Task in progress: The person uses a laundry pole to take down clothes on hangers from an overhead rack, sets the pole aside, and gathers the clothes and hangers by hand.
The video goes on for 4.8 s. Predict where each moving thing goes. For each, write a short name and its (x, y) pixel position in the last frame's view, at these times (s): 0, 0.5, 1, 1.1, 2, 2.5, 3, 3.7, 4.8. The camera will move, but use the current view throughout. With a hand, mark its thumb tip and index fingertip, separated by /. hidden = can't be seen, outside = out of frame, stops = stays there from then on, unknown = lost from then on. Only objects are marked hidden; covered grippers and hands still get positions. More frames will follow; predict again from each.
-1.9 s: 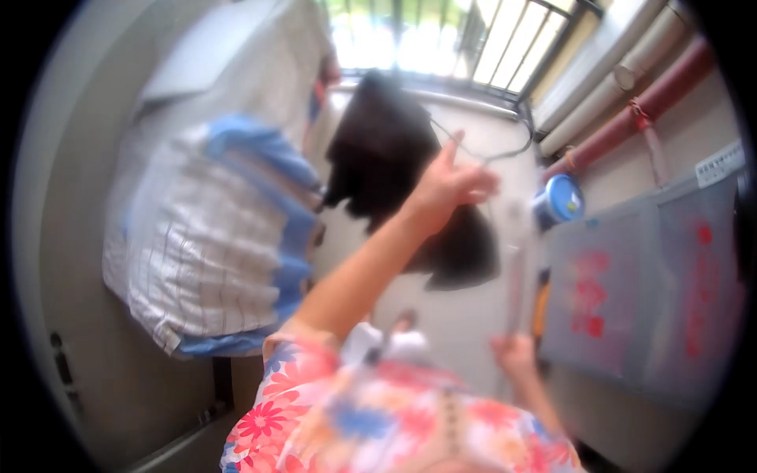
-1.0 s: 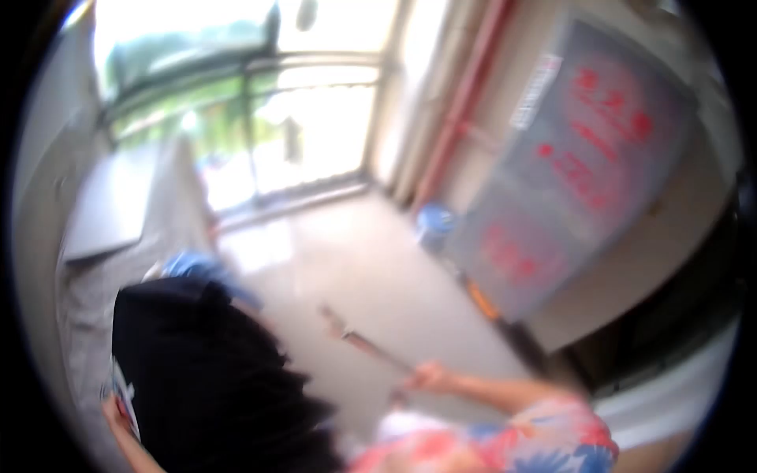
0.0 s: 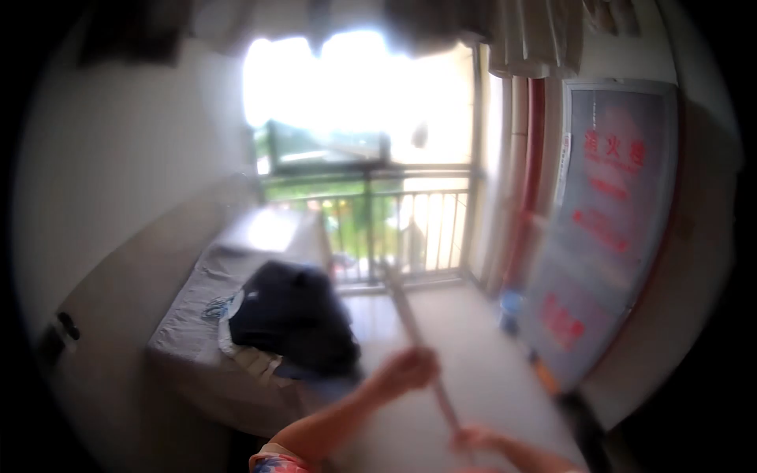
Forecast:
metal laundry pole: (428, 372) (301, 336) (290, 288) (273, 262) (182, 7) (159, 24) (199, 212) (439, 254) (287, 341)
light gray clothes on hangers: (242, 18) (242, 18) (242, 18) (242, 18) (242, 18) outside (184, 243) (338, 307) (276, 324)
left hand: (430, 363)/(433, 361) (214, 234)/(231, 231) (191, 301)/(180, 227) (183, 345)/(173, 281) (164, 454)/(163, 441) (171, 472)/(171, 463) (144, 424)/(147, 413) (212, 217)/(230, 223) (241, 334)/(244, 330)
right hand: (451, 445)/(453, 448) outside (349, 443)/(351, 445) (311, 396)/(315, 400) (185, 44)/(187, 66) (156, 73)/(162, 90) (195, 225)/(208, 240) (448, 318)/(455, 325) (305, 377)/(312, 380)

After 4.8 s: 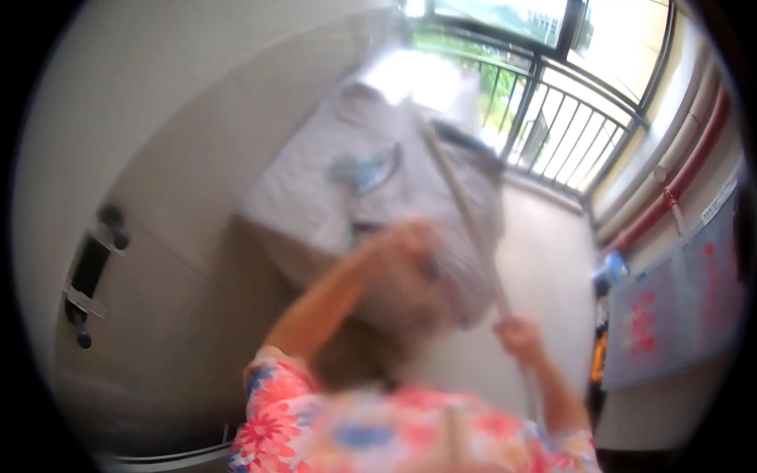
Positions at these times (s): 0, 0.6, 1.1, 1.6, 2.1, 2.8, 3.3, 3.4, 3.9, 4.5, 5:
metal laundry pole: (487, 266) (496, 136) (568, 75) hidden hidden hidden (504, 16) (558, 90) (661, 258) (608, 282) (533, 246)
dark gray-brown clothes on hangers: hidden hidden hidden hidden hidden hidden (133, 16) (171, 36) (629, 201) (573, 221) (441, 215)
left hand: (424, 240)/(426, 233) (553, 67)/(550, 64) (469, 172)/(468, 119) (264, 277)/(266, 255) (258, 301)/(259, 286) (244, 319)/(248, 307) (178, 238)/(173, 214) (187, 241)/(188, 211) (611, 195)/(582, 178) (569, 198)/(573, 189) (373, 176)/(377, 167)
right hand: (498, 326)/(505, 333) (502, 362)/(503, 364) (558, 130)/(546, 138) unknown

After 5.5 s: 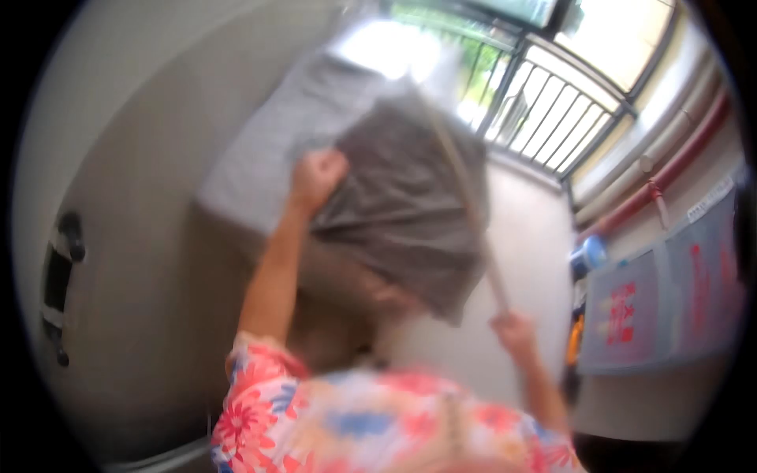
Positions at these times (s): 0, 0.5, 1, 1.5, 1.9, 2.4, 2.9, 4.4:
metal laundry pole: (487, 254) (594, 149) (735, 270) hidden hidden hidden hidden hidden
dark gray-brown clothes on hangers: (408, 201) (439, 230) stops
left hand: (345, 173)/(344, 166) (664, 282)/(658, 270) unknown
right hand: (493, 319)/(497, 326) (527, 384)/(525, 383) (566, 399)/(559, 397) unknown

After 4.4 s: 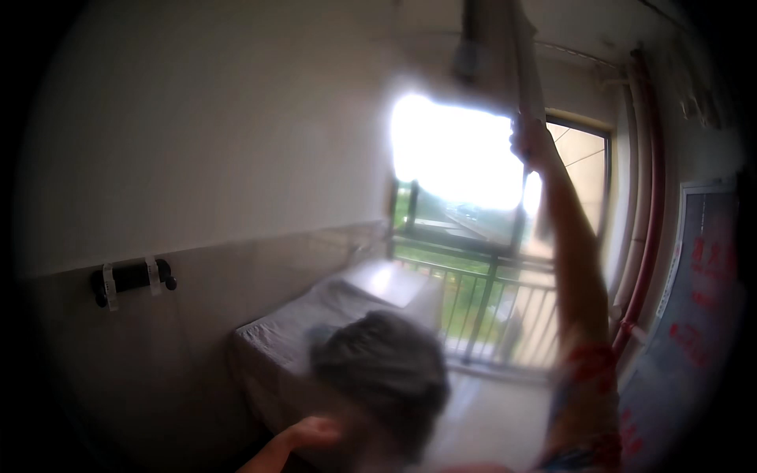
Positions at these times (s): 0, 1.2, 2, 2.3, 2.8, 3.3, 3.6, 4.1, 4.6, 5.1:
metal laundry pole: (520, 77) (540, 378) (539, 367) (527, 380) (542, 369) (672, 313) (730, 288) hidden hidden hidden
beige clothes on hangers: (499, 53) (473, 406) (409, 359) (390, 376) (414, 384) stops
left hand: (338, 435)/(342, 429) (509, 322)/(502, 312) (384, 310)/(385, 309) (343, 345)/(337, 346) (554, 398)/(556, 389) (686, 273)/(685, 276) (725, 301)/(728, 285) (672, 374)/(676, 367) (665, 396)/(663, 396) (644, 412)/(640, 411)
right hand: (522, 105)/(523, 124) (525, 412)/(532, 423) (517, 410)/(521, 418) (511, 417)/(514, 424) (544, 429)/(548, 437) (637, 471)/outside (666, 441)/(658, 452) unknown

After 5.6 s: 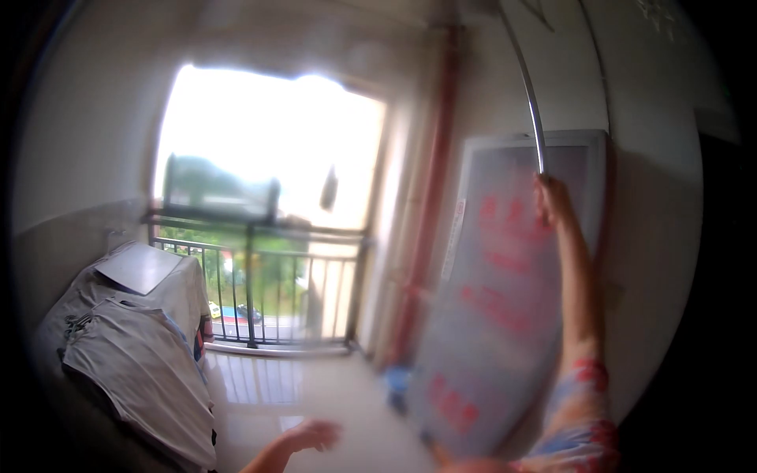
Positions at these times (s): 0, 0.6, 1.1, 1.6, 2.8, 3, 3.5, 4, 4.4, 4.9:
metal laundry pole: (531, 104) (506, 98) (473, 83) (449, 67) (446, 155) (438, 237) (344, 400) (292, 383) (269, 370) (215, 376)
small pale garments on hangers: (479, 6) (477, 29) (463, 26) (446, 11) (438, 58) (426, 179) (300, 353) (242, 349) (204, 372) (154, 356)
left hand: (337, 436)/(341, 432) (326, 443)/(330, 439) (312, 442)/(317, 440) (302, 447)/(305, 445) (281, 451)/(286, 453) (272, 441)/(277, 443) (264, 361)/(257, 346) (240, 343)/(238, 337) (199, 341)/(199, 341) (148, 328)/(149, 332)
right hand: (537, 173)/(540, 188) (508, 137)/(507, 154) (478, 126)/(469, 142) (453, 110)/(441, 125) (440, 203)/(440, 219) (434, 243)/(435, 253) (343, 429)/(350, 433) (304, 411)/(310, 412) (295, 410)/(303, 406) (222, 420)/(230, 419)

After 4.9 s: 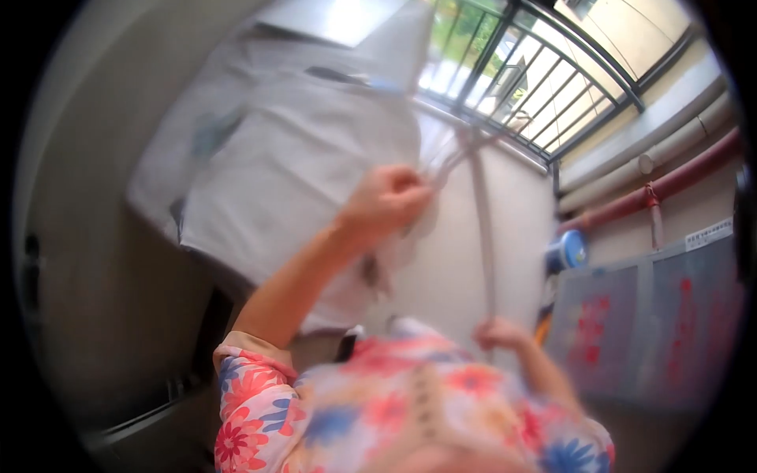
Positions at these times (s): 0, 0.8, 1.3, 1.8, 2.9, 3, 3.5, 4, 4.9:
metal laundry pole: (487, 248) (474, 245) (481, 248) (513, 209) (211, 321) (194, 335) (101, 362) (86, 407) hidden
small pale garments on hangers: (408, 225) (412, 230) (415, 230) (325, 143) (247, 153) stops
left hand: (429, 191)/(426, 196) (438, 185)/(434, 192) (441, 173)/(436, 171) (238, 97)/(244, 91) (224, 374)/(224, 361) (198, 382)/(197, 369) (109, 390)/(104, 381) (115, 431)/(110, 428) (132, 422)/(133, 419)
right hand: (475, 331)/(489, 335) (488, 316)/(502, 323) (487, 310)/(499, 319) (490, 293)/(505, 301) (272, 384)/(285, 387) (257, 393)/(263, 392) (154, 389)/(154, 385) (99, 409)/(101, 406) (122, 378)/(121, 376)

